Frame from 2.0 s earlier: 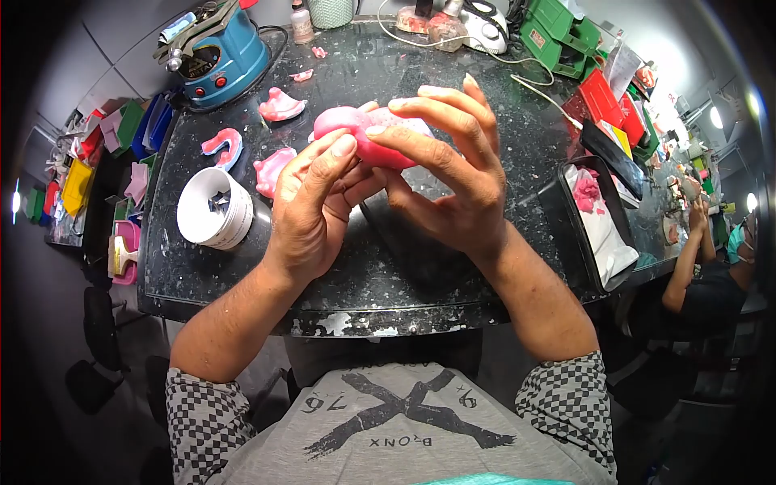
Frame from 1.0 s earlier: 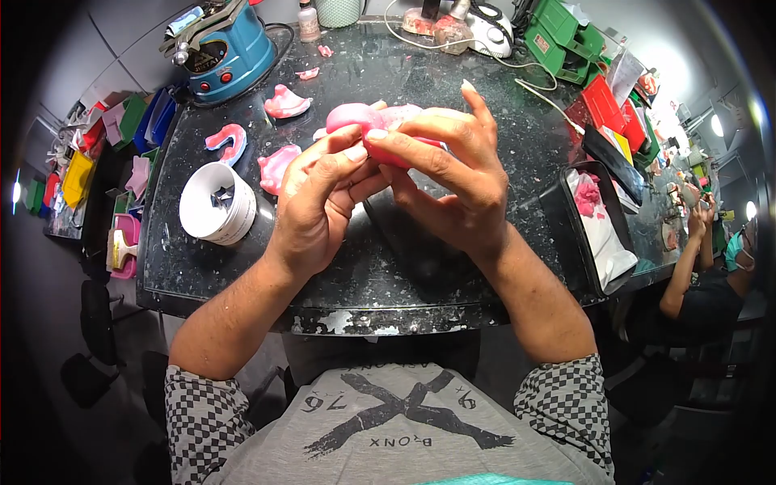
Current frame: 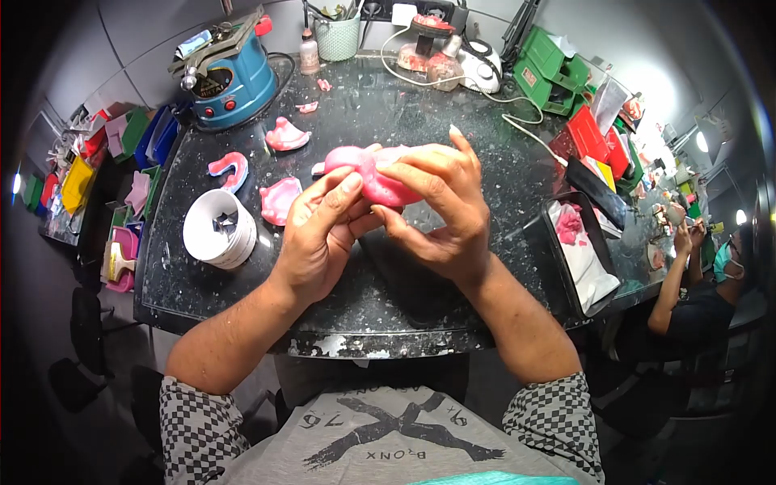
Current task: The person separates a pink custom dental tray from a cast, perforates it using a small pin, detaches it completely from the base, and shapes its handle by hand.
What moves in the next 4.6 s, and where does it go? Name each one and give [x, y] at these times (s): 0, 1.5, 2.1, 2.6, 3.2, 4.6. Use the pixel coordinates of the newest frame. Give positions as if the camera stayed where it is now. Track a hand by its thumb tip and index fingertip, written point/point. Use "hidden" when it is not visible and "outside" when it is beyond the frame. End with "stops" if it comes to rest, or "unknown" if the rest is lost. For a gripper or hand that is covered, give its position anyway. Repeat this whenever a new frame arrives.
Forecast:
pink dental tray with handle on a blue cast: [375, 176] [375, 215] [383, 217] [383, 220] [361, 230] [365, 248]
left hand: [342, 179]/[368, 159] [346, 175]/[386, 175] [353, 180]/[388, 189] [352, 187]/[379, 189] [340, 167]/[406, 205] [344, 174]/[407, 241]
right hand: [386, 205]/[387, 164] [395, 187]/[386, 176] [395, 188]/[382, 170] [396, 184]/[389, 164] [445, 143]/[398, 178] [405, 211]/[384, 197]

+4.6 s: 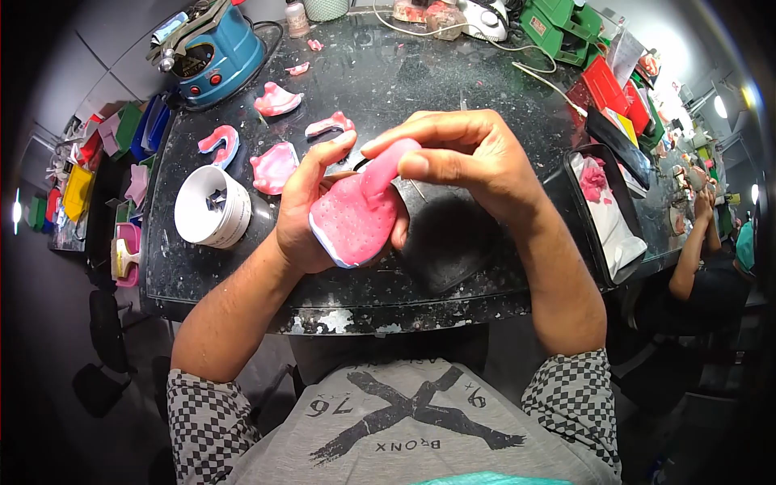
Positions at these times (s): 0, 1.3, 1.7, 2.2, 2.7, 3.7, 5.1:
pink dental tray with handle on a blue cast: [358, 210] [350, 212] [353, 195] [368, 143] [388, 182] [383, 178] [360, 164]
left hand: [329, 127]/[409, 199] [327, 118]/[422, 189] [322, 116]/[427, 171] [381, 153]/[404, 121] [411, 209]/[422, 182] [425, 206]/[418, 183] [395, 177]/[388, 144]
right hand: [400, 160]/[376, 148] [401, 230]/[357, 148] [388, 233]/[361, 188] [399, 172]/[397, 102] [409, 151]/[394, 128] [399, 156]/[384, 136] [398, 159]/[384, 142]

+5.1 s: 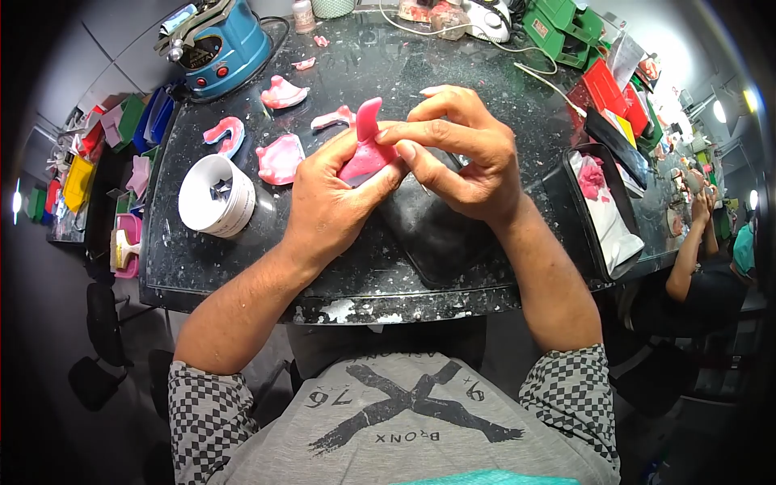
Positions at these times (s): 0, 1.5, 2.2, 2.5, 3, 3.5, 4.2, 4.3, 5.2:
left hand: [401, 169]/[395, 138] [404, 178]/[397, 133] [400, 177]/[391, 126] [403, 171]/[397, 139] [405, 173]/[397, 135] [395, 166]/[388, 136] [385, 158]/[382, 136] [388, 158]/[382, 122] [396, 162]/[388, 135]
right hand: [405, 151]/[393, 134] [414, 150]/[400, 129] [400, 157]/[391, 142] [404, 157]/[393, 143] [416, 147]/[402, 134] [401, 159]/[383, 142] [379, 165]/[370, 139] [380, 162]/[371, 136] [400, 149]/[394, 129]

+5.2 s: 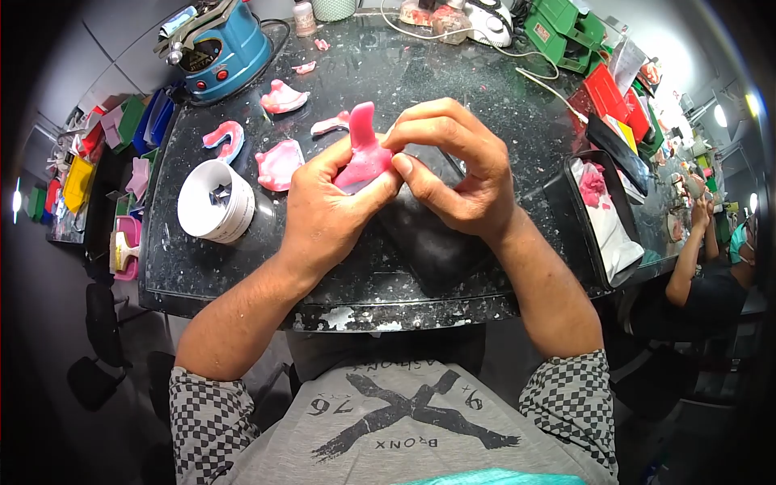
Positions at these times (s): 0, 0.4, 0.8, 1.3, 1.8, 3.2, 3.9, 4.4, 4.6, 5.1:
pink dental tray with handle on a blue cast: [364, 159] [361, 154] [368, 152] [370, 133] [375, 117] [381, 124] stops
left hand: [397, 171]/[389, 143] [374, 166]/[366, 117] [369, 169]/[375, 117] [389, 150]/[377, 129] [382, 148]/[352, 92] [376, 184]/[322, 90] [379, 176]/[343, 80] [380, 179]/[337, 87] [374, 183]/[336, 105] [383, 183]/[344, 89]
right hand: [401, 159]/[395, 139] [402, 120]/[386, 137] [422, 104]/[402, 140] [407, 128]/[402, 100] [403, 155]/[405, 100] [403, 164]/[419, 92] [402, 166]/[404, 86] [400, 166]/[409, 102] [399, 169]/[412, 107] [410, 160]/[412, 71]

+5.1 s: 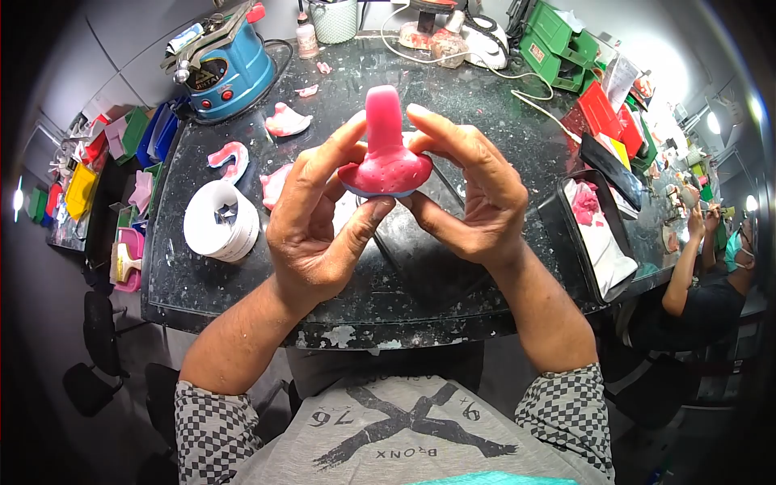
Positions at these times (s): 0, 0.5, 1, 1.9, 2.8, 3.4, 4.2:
pink dental tray with handle on a blue cast: [384, 161] [388, 160] [388, 163] [415, 181] [415, 181] [413, 179] [404, 170]
left hand: [386, 211]/[351, 123] [387, 205]/[354, 113] [388, 213]/[356, 116] [402, 216]/[413, 158] [411, 214]/[396, 152] [409, 211]/[397, 152] [402, 205]/[384, 154]
right hand: [411, 190]/[415, 109] [416, 197]/[408, 116] [414, 194]/[406, 115] [434, 154]/[418, 131] [429, 154]/[417, 120] [431, 157]/[420, 112] [434, 147]/[416, 128]

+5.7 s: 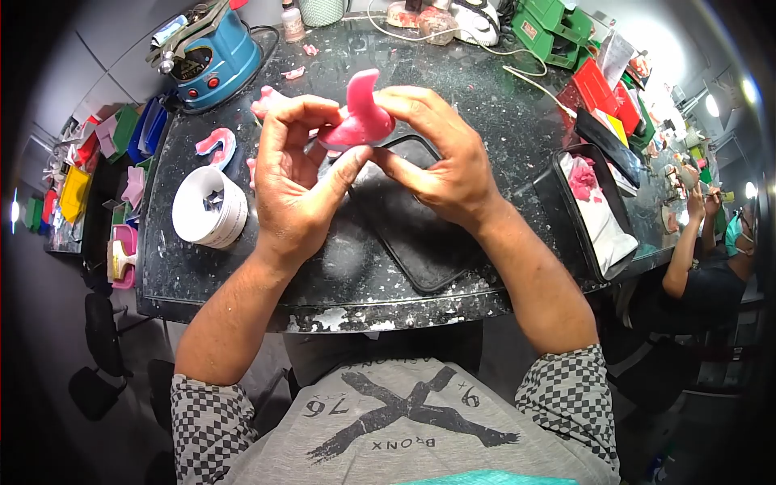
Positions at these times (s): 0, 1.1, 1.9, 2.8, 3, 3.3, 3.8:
pink dental tray with handle on a blue cast: [360, 121] [329, 113] [339, 124] [364, 136] [371, 142] [377, 153] [381, 162]
left hand: [366, 155]/[329, 106] [350, 136]/[316, 93] [361, 147]/[322, 92] [375, 163]/[365, 109] [379, 169]/[377, 114] [387, 182]/[390, 127] [391, 180]/[394, 128]
right hand: [386, 149]/[376, 95] [423, 100]/[402, 103] [405, 109]/[381, 131] [418, 122]/[396, 102] [399, 169]/[379, 111] [403, 163]/[373, 128] [405, 164]/[380, 137]

